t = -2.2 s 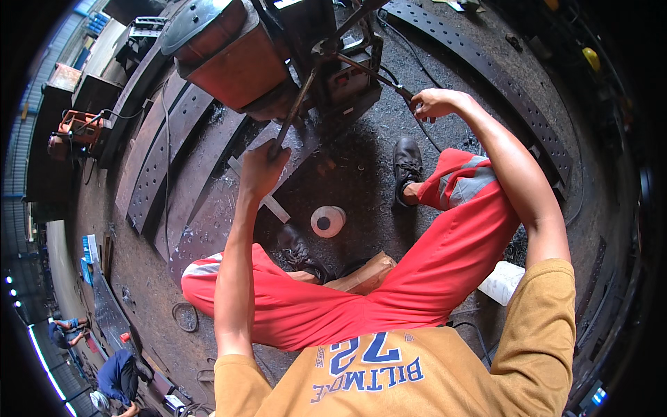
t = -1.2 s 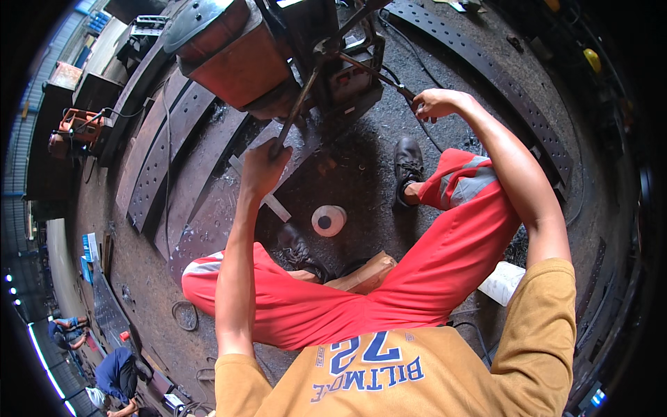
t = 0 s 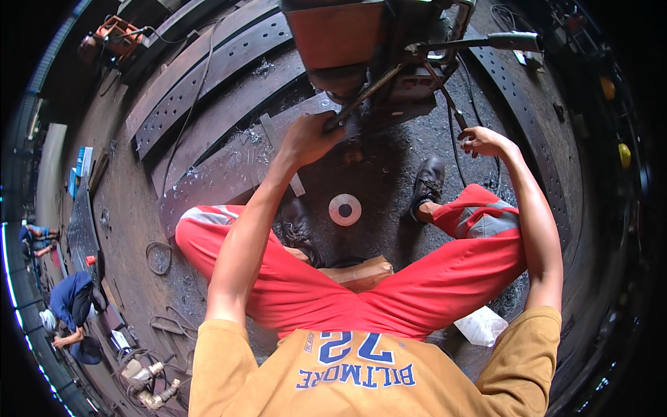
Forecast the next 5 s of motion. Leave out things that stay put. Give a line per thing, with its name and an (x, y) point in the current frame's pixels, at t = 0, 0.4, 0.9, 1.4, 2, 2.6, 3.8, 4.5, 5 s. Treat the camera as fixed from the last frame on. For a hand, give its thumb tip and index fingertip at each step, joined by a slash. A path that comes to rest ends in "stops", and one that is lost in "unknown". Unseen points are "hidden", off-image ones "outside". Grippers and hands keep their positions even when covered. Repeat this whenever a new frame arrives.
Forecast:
plastic bottle with blue cap: (345, 210) (345, 210) (345, 210) (345, 210) (345, 210) (345, 210) hidden hidden (355, 185)
left hand: (344, 129)/(331, 129) (343, 130)/(333, 127) (340, 131)/(330, 130) (340, 131)/(330, 129) (340, 130)/(330, 129) (340, 130)/(330, 129) (334, 110)/(329, 122) (354, 206)/(344, 193) (361, 193)/(359, 193)
right hand: (463, 147)/(459, 141) (461, 144)/(457, 137) (464, 144)/(459, 138) (463, 144)/(459, 138) (462, 144)/(458, 138) (461, 144)/(457, 138) (430, 136)/(422, 128) (291, 126)/(294, 131) (281, 117)/(281, 122)

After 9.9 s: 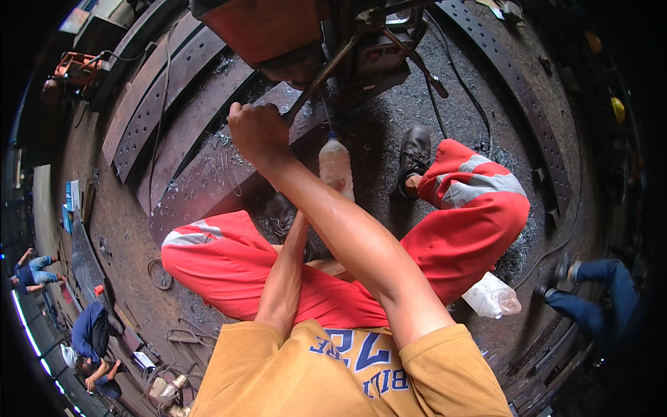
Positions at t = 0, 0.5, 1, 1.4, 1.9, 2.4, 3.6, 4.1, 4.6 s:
magnetic drill with three-spoke feed handle: (367, 22) (364, 21) (335, 31) (335, 26) (343, 25) (359, 25) (369, 21) (356, 17) (374, 27)
plastic bottle with blue cap: (336, 172) (331, 169) (370, 183) (364, 200) (359, 194) (337, 191) stops
left hand: (350, 181)/(350, 180) (346, 179)/(344, 178) (350, 189)/(349, 186) (357, 189)/(355, 186) (352, 189)/(350, 184) (314, 201)/(306, 200) (308, 190)/(307, 190) (217, 113)/(214, 88) (554, 57)/(539, 44)
right hand: (240, 118)/(242, 121) (240, 120)/(242, 122) (232, 123)/(234, 124) (230, 123)/(233, 124) (239, 120)/(241, 119) (235, 124)/(237, 126) (233, 147)/(226, 143) unknown

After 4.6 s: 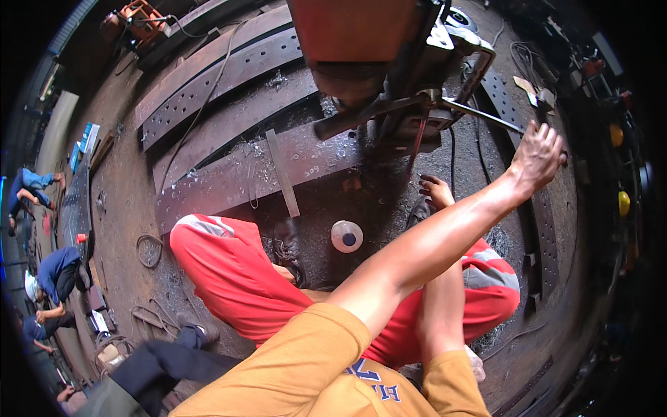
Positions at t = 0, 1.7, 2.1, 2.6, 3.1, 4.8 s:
magnetic drill with three-spoke feed handle: (427, 99) (424, 96) (427, 93) (428, 93) (428, 96) (432, 81)
flat metal strip: (282, 173) (328, 145) (305, 140) (331, 151) (338, 160) (291, 150)
left hand: (568, 160)/(559, 146) (325, 176)/(326, 179) (328, 176)/(329, 178) (331, 183)/(329, 186) (323, 192)/(320, 191) (300, 182)/(294, 181)
right hand: (432, 180)/(430, 176) (517, 130)/(521, 127) (519, 128)/(523, 126) (519, 127)/(523, 127) (519, 129)/(524, 130) (536, 123)/(538, 112)

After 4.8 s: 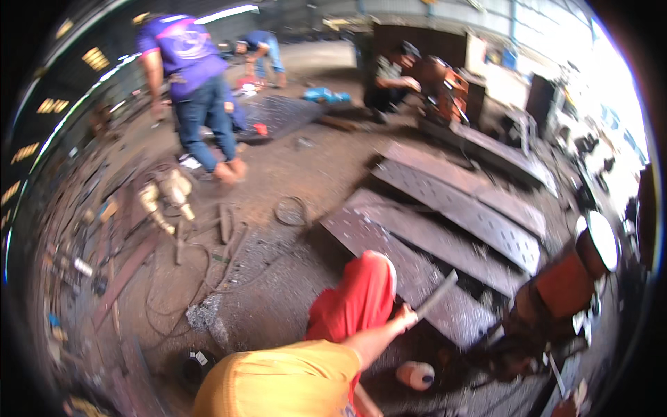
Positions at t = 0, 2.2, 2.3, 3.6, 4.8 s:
magnetic drill with three-spoke feed handle: (542, 334) (539, 348) (541, 351) (535, 338) (537, 339)
flat metal strip: (436, 295) (479, 318) stops
left hand: (414, 317)/(410, 312) (549, 351)/(554, 346) (576, 350)/(581, 336) (466, 339)/(455, 329) (488, 322)/(462, 328)
right hand: (568, 396)/(575, 390) (577, 347)/(583, 348) (574, 343)/(581, 342) (390, 370)/(421, 374) (421, 362)/(416, 361)

